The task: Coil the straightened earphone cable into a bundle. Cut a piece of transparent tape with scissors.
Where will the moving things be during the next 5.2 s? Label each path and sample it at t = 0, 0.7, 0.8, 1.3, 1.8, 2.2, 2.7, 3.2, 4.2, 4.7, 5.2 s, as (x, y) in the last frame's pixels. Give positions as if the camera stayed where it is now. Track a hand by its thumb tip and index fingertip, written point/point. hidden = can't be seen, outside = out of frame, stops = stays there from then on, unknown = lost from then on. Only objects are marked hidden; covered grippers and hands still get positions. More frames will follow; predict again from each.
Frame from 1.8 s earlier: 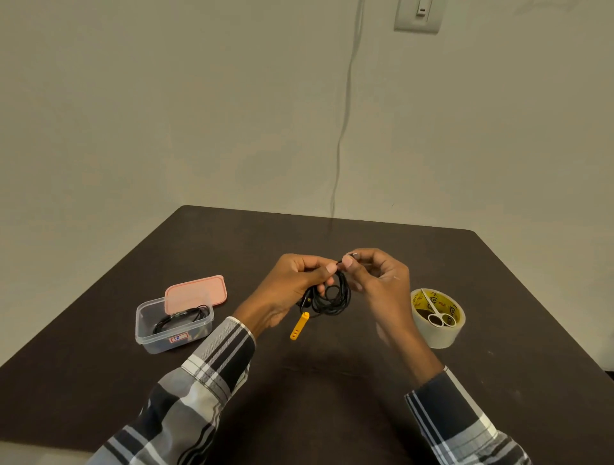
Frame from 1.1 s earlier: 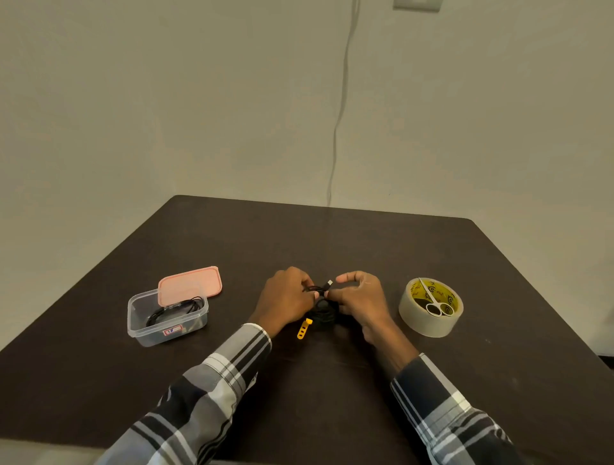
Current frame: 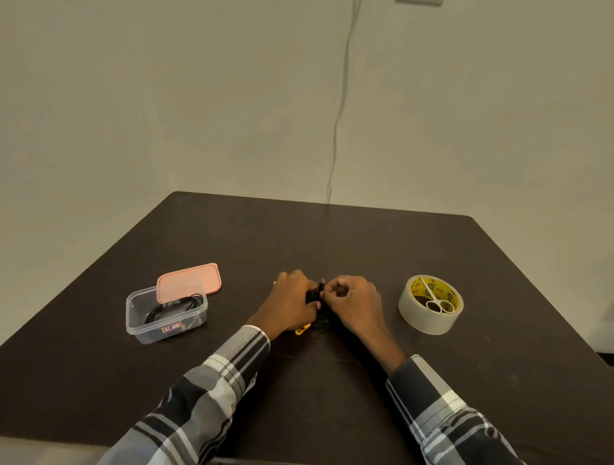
roll of transparent tape: (430, 305) (430, 305) (430, 305) (430, 305) (430, 305) (430, 305) (435, 308) (442, 308) (414, 291) (394, 284) (395, 286)
small metal scissors: (434, 298) (434, 298) (434, 298) (433, 295) (431, 295) (432, 295) (437, 297) (424, 299) (427, 280) (405, 269) (407, 265)
left hand: (318, 303)/(316, 297) (321, 255)/(325, 257) (345, 257)/(349, 259) (393, 307)/(399, 262) (398, 300)/(409, 275) (413, 294)/(422, 270) (404, 290)/(416, 283) (411, 302)/(422, 301) (375, 272)/(380, 275) (362, 260)/(365, 270) (380, 257)/(370, 255)
right hand: (324, 293)/(324, 298) (390, 245)/(386, 247) (425, 239)/(419, 242) (427, 297)/(439, 292) (426, 301)/(433, 296) (428, 303)/(434, 294) (441, 307)/(441, 298) (424, 315)/(429, 306) (413, 290)/(417, 289) (391, 280)/(396, 282) (395, 276)/(396, 279)

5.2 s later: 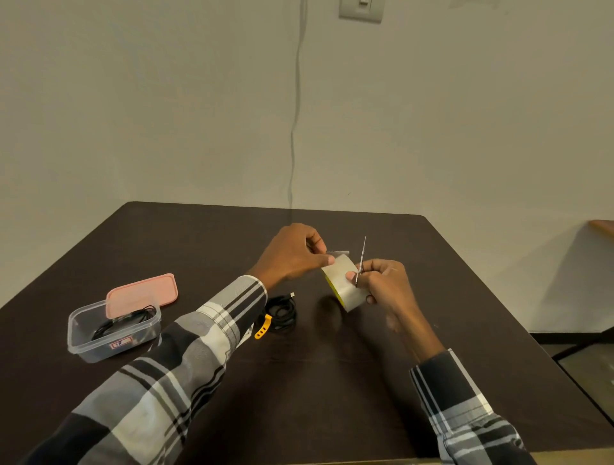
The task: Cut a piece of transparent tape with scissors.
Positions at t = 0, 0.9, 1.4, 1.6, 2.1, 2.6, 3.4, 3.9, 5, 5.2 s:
roll of transparent tape: (345, 283) (344, 292) (330, 288) (326, 285) stops
left hand: (334, 257)/(324, 255) (333, 250)/(326, 232) (332, 242)/(332, 223) (328, 242)/(332, 228) (332, 241)/(334, 239) (337, 241)/(336, 240) (340, 238)/(340, 237) (340, 240)/(342, 239) (343, 246)/(345, 246) (343, 243)/(344, 244)
right hand: (350, 274)/(350, 277) (347, 273)/(351, 285) (343, 266)/(350, 276) (341, 266)/(354, 264) (349, 283)/(361, 270) (361, 285)/(370, 269) (357, 280)/(362, 264) (360, 278)/(366, 265) (354, 287)/(359, 271) (351, 283)/(356, 269)

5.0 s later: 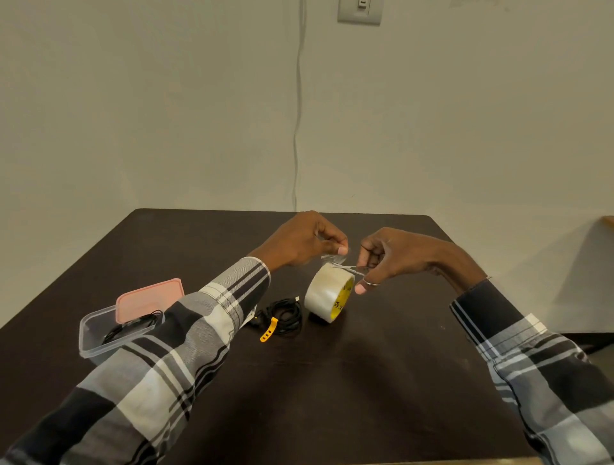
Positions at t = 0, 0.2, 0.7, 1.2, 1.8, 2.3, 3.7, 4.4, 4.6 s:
roll of transparent tape: (329, 292) (327, 290) (338, 293) (334, 292) (336, 287) (350, 281) (363, 302) stops
small metal scissors: (357, 272) (357, 269) (356, 268) (357, 268) (355, 269) (372, 262) (379, 285) (373, 292) (373, 292)
cut piece of transparent tape: hidden hidden hidden (339, 254) (325, 238) (323, 243) (335, 259) stops
left hand: (346, 248)/(348, 248) (346, 245)/(347, 246) (352, 247)/(353, 247) (350, 246)/(353, 244) (329, 262)/(325, 228) (336, 278)/(324, 235) (328, 275)/(337, 255) (328, 264)/(338, 250) (329, 265)/(336, 249)
right hand: (358, 288)/(362, 273) (354, 285)/(360, 270) (353, 284)/(361, 272) (358, 284)/(362, 273) (349, 280)/(358, 278) (360, 280)/(375, 274) (365, 293)/(385, 286) (342, 242)/(347, 253) (333, 246)/(340, 250)

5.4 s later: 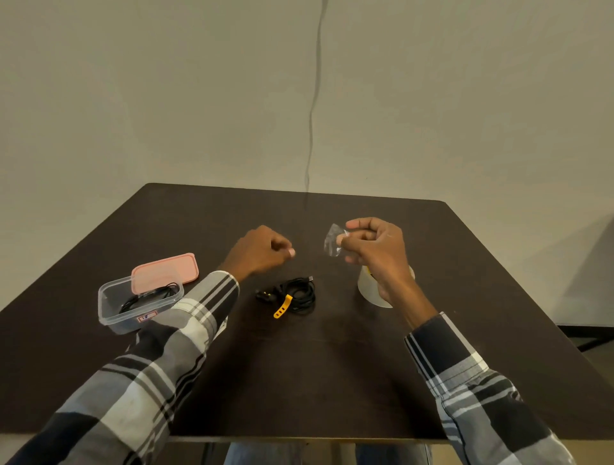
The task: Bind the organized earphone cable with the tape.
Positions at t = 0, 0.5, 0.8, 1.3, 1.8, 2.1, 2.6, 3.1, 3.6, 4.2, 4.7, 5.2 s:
coiled black cable with yellow tie: (293, 296) (296, 296) (293, 295) (299, 275) (307, 262) (308, 251) (320, 240) (313, 231) (315, 235) (316, 240) (321, 242) (323, 240)
cut piece of transparent tape: (334, 240) (302, 250) (296, 259) (302, 236) (314, 221) (319, 218) (334, 208) (353, 196) (330, 198) (327, 207) stops
left hand: (292, 251)/(292, 249) (290, 284)/(286, 281) (289, 285)/(283, 285) (295, 258)/(299, 257) (310, 251)/(315, 241) (306, 235)/(313, 227) (322, 221)/(328, 215) (318, 210)/(323, 211) (328, 212)/(327, 214) (328, 220)/(330, 215) (324, 222)/(336, 215) (324, 219)/(322, 215)
right hand: (339, 239)/(348, 227) (299, 276)/(318, 232) (290, 286)/(312, 234) (299, 264)/(324, 218) (307, 252)/(337, 203) (313, 253)/(338, 206) (319, 251)/(340, 202) (350, 208)/(373, 179) (325, 214)/(348, 173) (325, 219)/(347, 178) (321, 223)/(348, 178) (324, 225)/(365, 165)

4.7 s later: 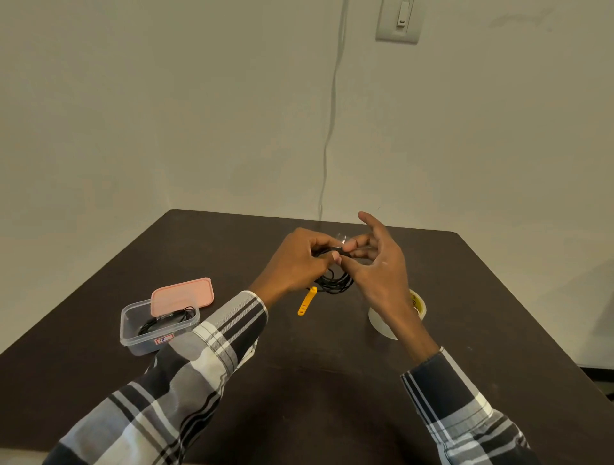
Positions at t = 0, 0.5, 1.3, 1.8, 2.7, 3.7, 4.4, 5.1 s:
cut piece of transparent tape: (342, 242) (339, 243) (334, 244) (336, 252) (335, 253) (341, 263) (339, 259) (337, 255)
left hand: (335, 253)/(347, 246) (336, 251)/(334, 246) (331, 248)/(321, 259) (339, 268)/(342, 252) (329, 264)/(320, 262) (329, 267)/(335, 253) (328, 260)/(330, 252) (329, 255)/(335, 258)
right hand: (332, 254)/(359, 211) (335, 256)/(375, 201) (340, 256)/(337, 255) (344, 257)/(340, 247) (344, 255)/(339, 254) (342, 263)/(333, 276) (335, 263)/(332, 256) (342, 252)/(340, 248)

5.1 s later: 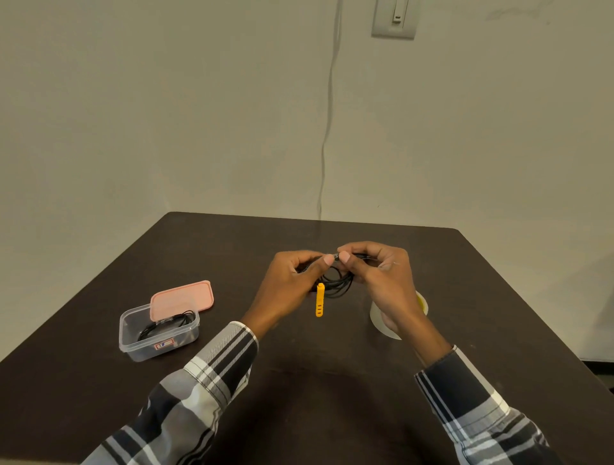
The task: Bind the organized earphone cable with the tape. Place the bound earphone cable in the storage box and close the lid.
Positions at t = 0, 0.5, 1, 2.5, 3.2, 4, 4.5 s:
coiled black cable with yellow tie: (336, 276) (336, 271) (322, 270) (169, 309) (163, 326) (170, 329) (178, 327)
cut piece of transparent tape: (337, 256) (337, 250) (323, 249) (166, 290) (161, 315) hidden hidden
left hand: (329, 256)/(335, 258) (330, 247)/(336, 258) (317, 246)/(322, 254) (155, 288)/(154, 293) (154, 307)/(140, 330) (147, 330)/(156, 323) (162, 317)/(153, 327)
right hand: (342, 252)/(340, 249) (343, 245)/(338, 243) (330, 247)/(326, 244) (174, 289)/(177, 284) (168, 306)/(170, 305) (178, 311)/(179, 308) (194, 314)/(183, 306)

